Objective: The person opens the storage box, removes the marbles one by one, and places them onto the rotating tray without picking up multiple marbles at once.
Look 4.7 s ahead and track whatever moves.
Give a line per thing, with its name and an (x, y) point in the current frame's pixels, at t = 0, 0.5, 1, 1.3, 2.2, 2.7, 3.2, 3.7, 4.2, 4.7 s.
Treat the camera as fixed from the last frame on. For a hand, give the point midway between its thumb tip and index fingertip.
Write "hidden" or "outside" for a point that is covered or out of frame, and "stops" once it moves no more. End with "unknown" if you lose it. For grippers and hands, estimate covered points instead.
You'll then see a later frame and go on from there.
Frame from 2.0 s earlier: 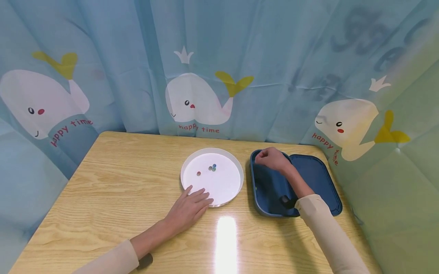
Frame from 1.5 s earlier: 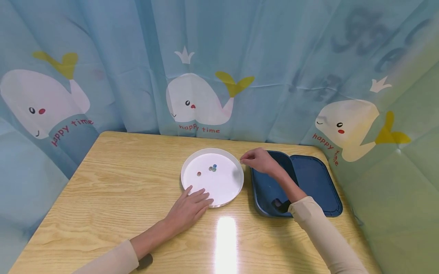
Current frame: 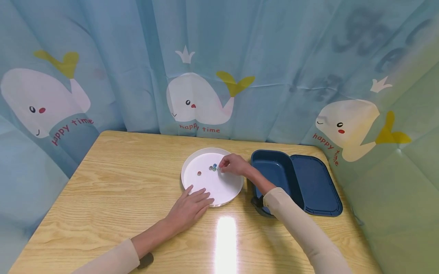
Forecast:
right hand: (220, 170) (219, 170) (219, 171) (218, 171) (229, 160) (249, 168) (257, 182) (259, 192) (259, 198) (258, 200)

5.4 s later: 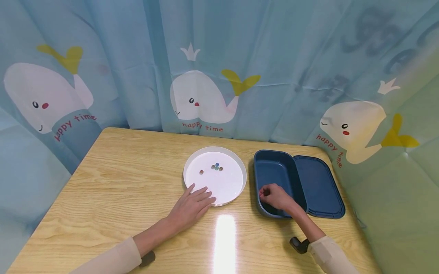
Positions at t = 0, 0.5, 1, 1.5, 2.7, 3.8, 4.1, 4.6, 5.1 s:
pale yellow-green glass marble: (261, 199) (262, 189) (256, 175) (243, 167) (221, 162) stops
right hand: (260, 199) (262, 187) (256, 175) (242, 167) (221, 162) (220, 164) (220, 164) (220, 163) (224, 156)

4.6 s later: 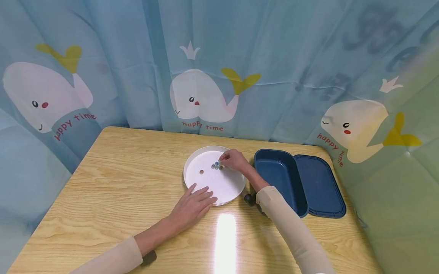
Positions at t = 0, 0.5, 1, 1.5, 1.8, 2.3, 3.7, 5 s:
right hand: (220, 162) (224, 155) (234, 163) (250, 168) (256, 172) (261, 183) (261, 205) (261, 200)

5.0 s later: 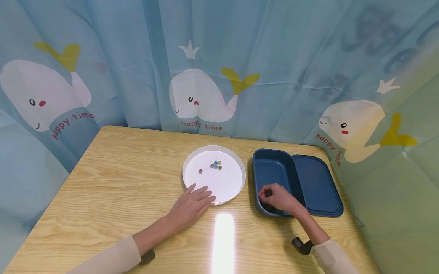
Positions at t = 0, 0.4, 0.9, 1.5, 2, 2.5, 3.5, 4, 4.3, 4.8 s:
olive-brown glass marble: (261, 199) (259, 191) (251, 177) (230, 171) (220, 172) (215, 175) stops
right hand: (260, 200) (260, 190) (251, 178) (229, 172) (220, 173) (217, 176) (216, 176) (216, 176) (217, 173) (229, 172)

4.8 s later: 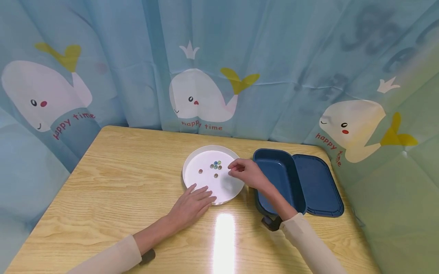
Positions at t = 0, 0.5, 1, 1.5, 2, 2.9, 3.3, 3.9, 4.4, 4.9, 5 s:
green glass marble: hidden hidden hidden hidden hidden hidden hidden (263, 188) (244, 175) (229, 169) (227, 168)
right hand: (228, 172) (248, 175) (263, 185) (261, 195) (260, 202) (261, 206) (261, 206) (264, 187) (245, 175) (229, 170) (227, 169)

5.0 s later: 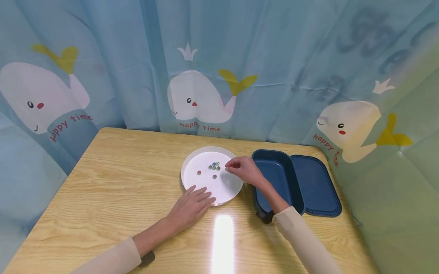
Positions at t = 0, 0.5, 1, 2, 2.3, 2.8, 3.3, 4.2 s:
green glass marble: (226, 169) (219, 171) stops
right hand: (226, 169) (220, 172) (218, 173) (218, 173) (220, 171) (233, 166) (253, 174) (261, 203)

